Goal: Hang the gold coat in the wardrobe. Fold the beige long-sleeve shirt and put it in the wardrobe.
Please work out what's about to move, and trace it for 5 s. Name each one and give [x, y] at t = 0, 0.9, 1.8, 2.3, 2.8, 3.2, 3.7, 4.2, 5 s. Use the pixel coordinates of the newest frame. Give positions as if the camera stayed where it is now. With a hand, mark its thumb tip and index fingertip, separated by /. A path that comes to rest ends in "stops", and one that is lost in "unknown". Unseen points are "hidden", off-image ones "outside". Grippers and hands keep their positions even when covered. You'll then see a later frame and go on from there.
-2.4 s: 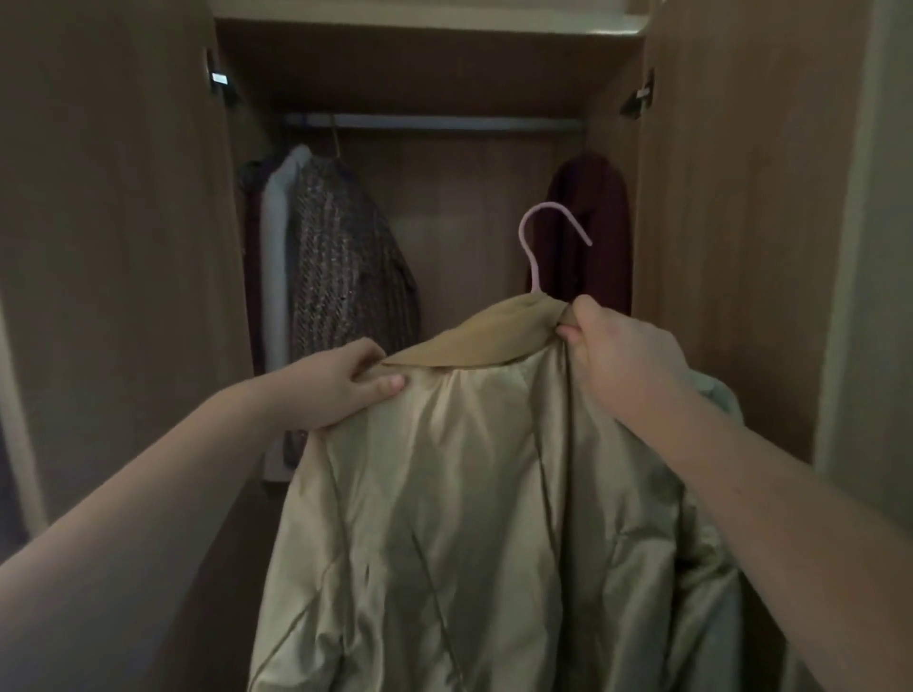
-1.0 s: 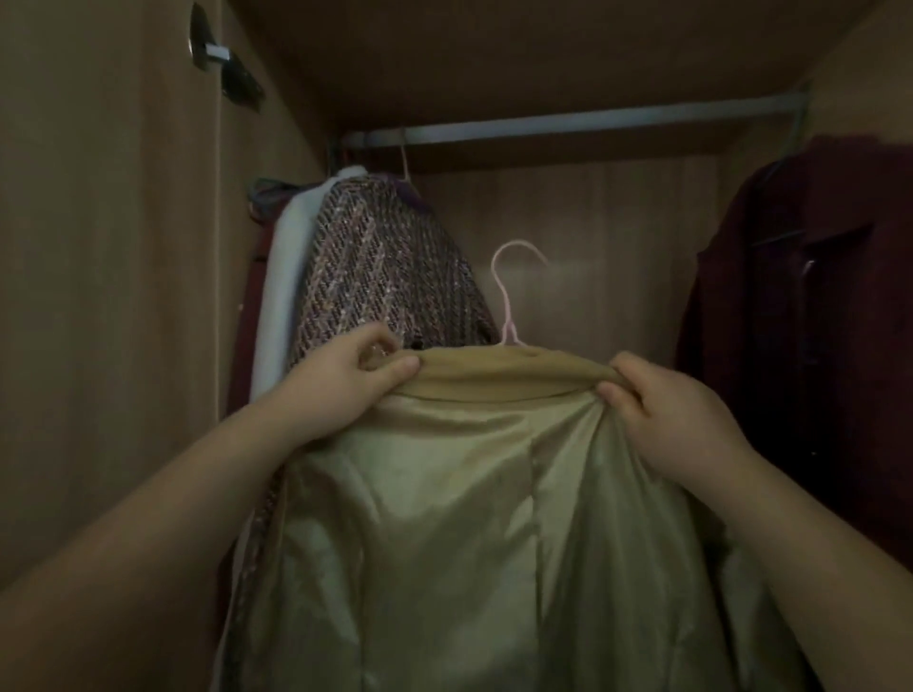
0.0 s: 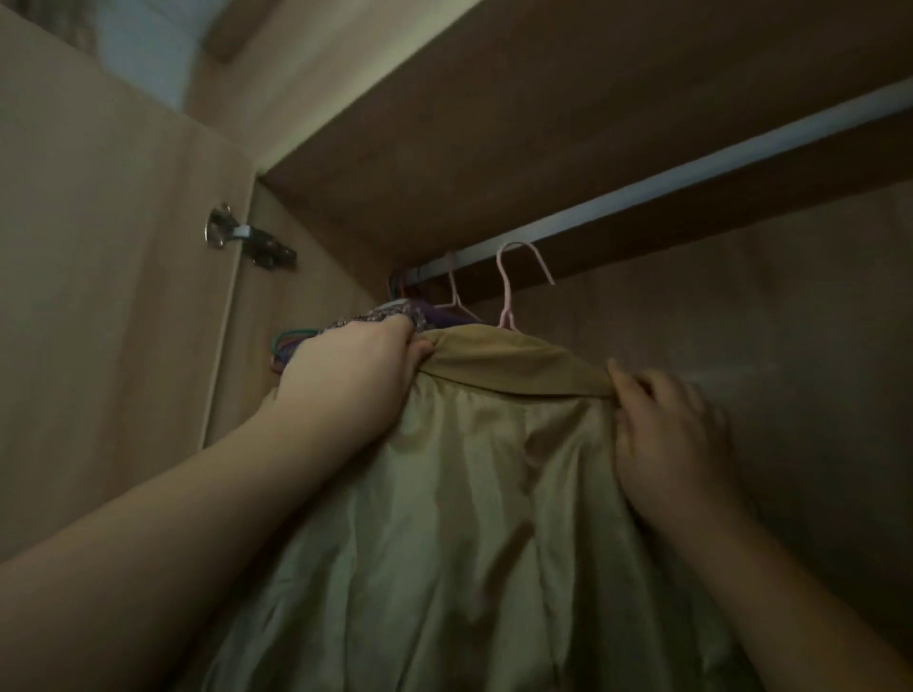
gold satin coat on pink hanger: [471, 521] [484, 437] [461, 616] [461, 616] hidden hidden hidden hidden hidden
left hand: [432, 333]/[400, 352] [456, 300]/[454, 309] outside unknown
right hand: [615, 415]/[611, 368] [486, 353]/[493, 316] outside unknown

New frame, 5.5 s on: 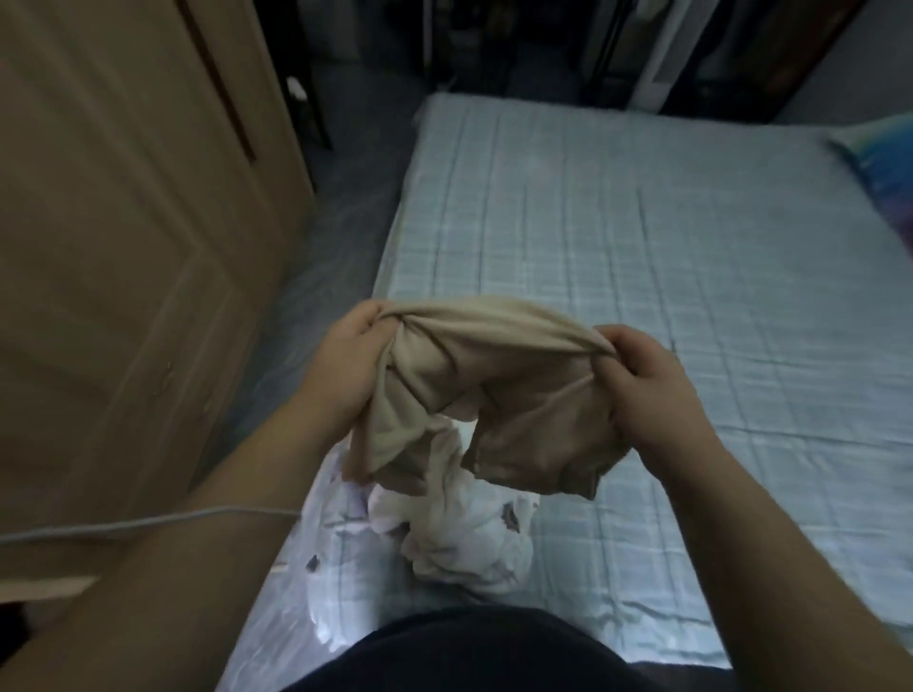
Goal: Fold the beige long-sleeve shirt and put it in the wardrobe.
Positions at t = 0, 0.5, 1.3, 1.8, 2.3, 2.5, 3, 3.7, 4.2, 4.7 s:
beige long-sleeve shirt: [492, 392] [694, 421] outside outside outside outside outside outside [778, 458] [702, 420]
left hand: [394, 322]/[412, 327] [582, 324]/[578, 333] outside outside outside outside outside [904, 416]/[895, 425] [709, 337]/[703, 347] [646, 328]/[638, 334]
right hand: [596, 359]/[575, 344] [833, 350]/[826, 340] outside outside outside outside outside outside [843, 343]/[840, 357] [755, 330]/[757, 336]

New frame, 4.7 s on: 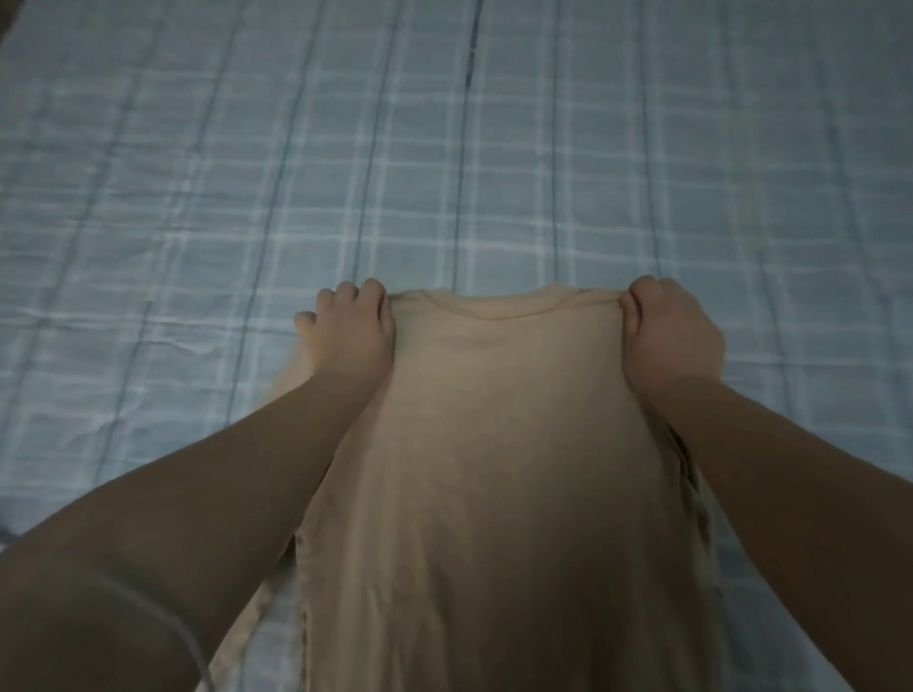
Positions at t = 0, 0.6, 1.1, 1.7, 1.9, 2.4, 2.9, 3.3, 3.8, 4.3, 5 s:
beige long-sleeve shirt: [506, 485] [506, 517] [506, 517] [506, 517] [506, 517] [501, 559] [491, 598] [492, 642] [529, 625] [586, 638] [575, 642]
left hand: [381, 299]/[373, 310] [460, 377]/[451, 326] [451, 432]/[443, 381] outside outside outside outside outside outside/[649, 628] outside/[665, 612] outside/[820, 662]
right hand: [631, 294]/[639, 308] [566, 377]/[578, 331] [551, 434]/[563, 387] outside outside outside outside outside [705, 623]/[707, 612] [848, 619]/[857, 665] outside

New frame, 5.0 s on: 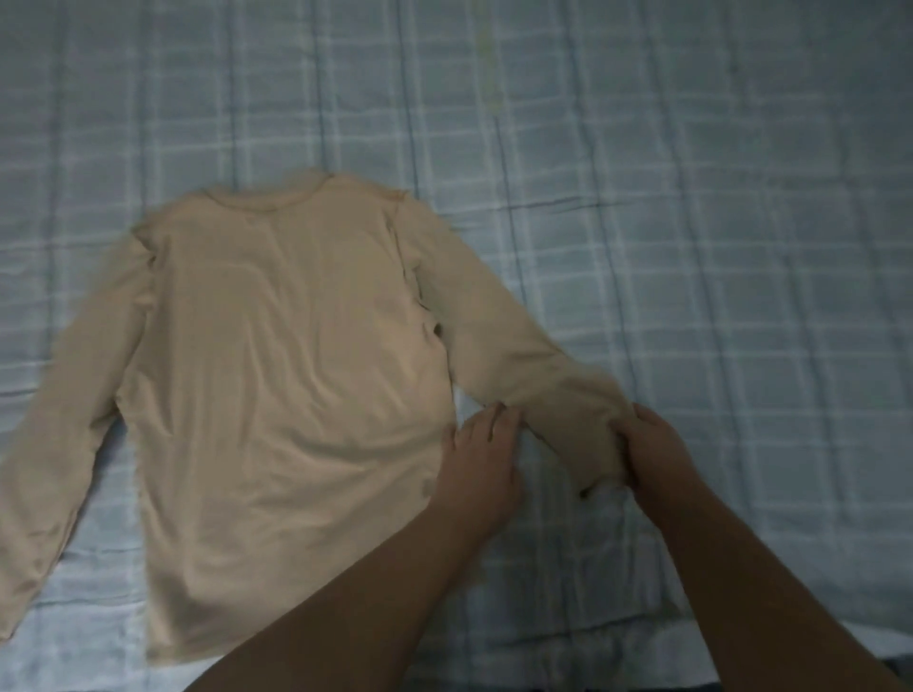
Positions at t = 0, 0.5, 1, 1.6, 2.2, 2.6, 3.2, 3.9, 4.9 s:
beige long-sleeve shirt: [285, 399] [336, 387] [367, 345] [414, 302] [400, 318] [427, 336] [284, 384] [288, 390] [42, 432]
left hand: [508, 469]/[512, 407] [562, 371]/[583, 344] [577, 363]/[582, 358] [638, 225]/[626, 229] [602, 279]/[591, 258] [651, 254]/[682, 281] [197, 306]/[189, 334] [123, 347]/[104, 351] outside
right hand: [608, 428]/[598, 426] [652, 439]/[668, 456] [703, 384]/[703, 392] [801, 281]/[783, 279] [761, 321]/[766, 331] [687, 266]/[672, 270] [323, 345]/[330, 300] [260, 340]/[270, 297] outside/[9, 430]

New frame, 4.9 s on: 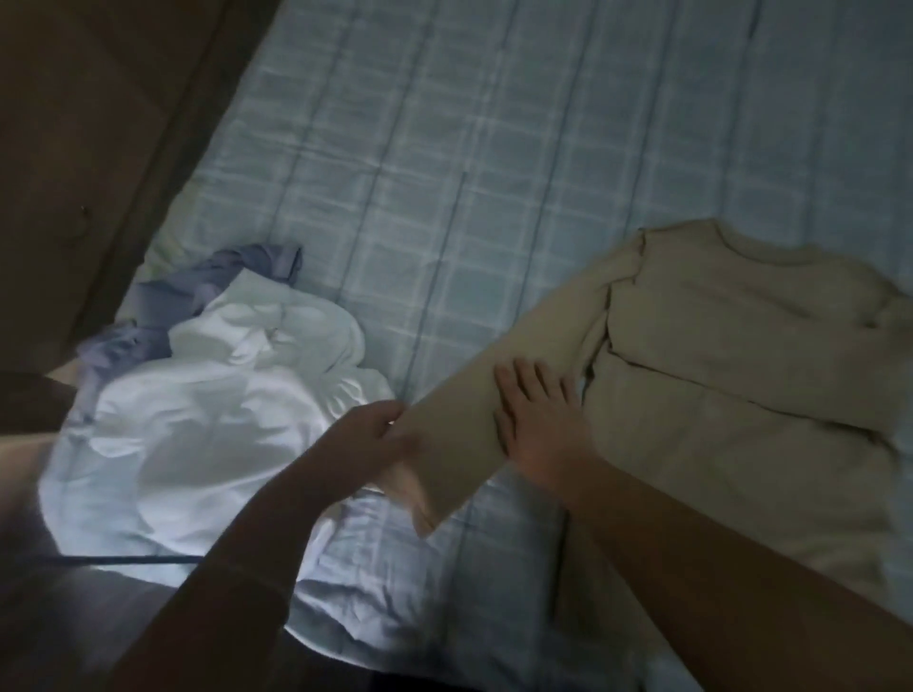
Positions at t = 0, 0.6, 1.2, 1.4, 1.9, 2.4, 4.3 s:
beige long-sleeve shirt: [742, 421] [662, 389] [721, 403] [762, 414] [754, 421] [741, 428] [753, 468]
left hand: [423, 441]/[414, 444] [299, 351]/[305, 355] [421, 302]/[459, 328] [516, 347]/[535, 344] [729, 353]/[721, 312] [771, 385]/[765, 344] [560, 608]/[563, 610]
right hand: [500, 407]/[502, 366] [420, 361]/[435, 316] [502, 306]/[460, 322] [570, 335]/[572, 357] [847, 304]/[829, 316] [898, 373]/[905, 386] outside/[872, 674]

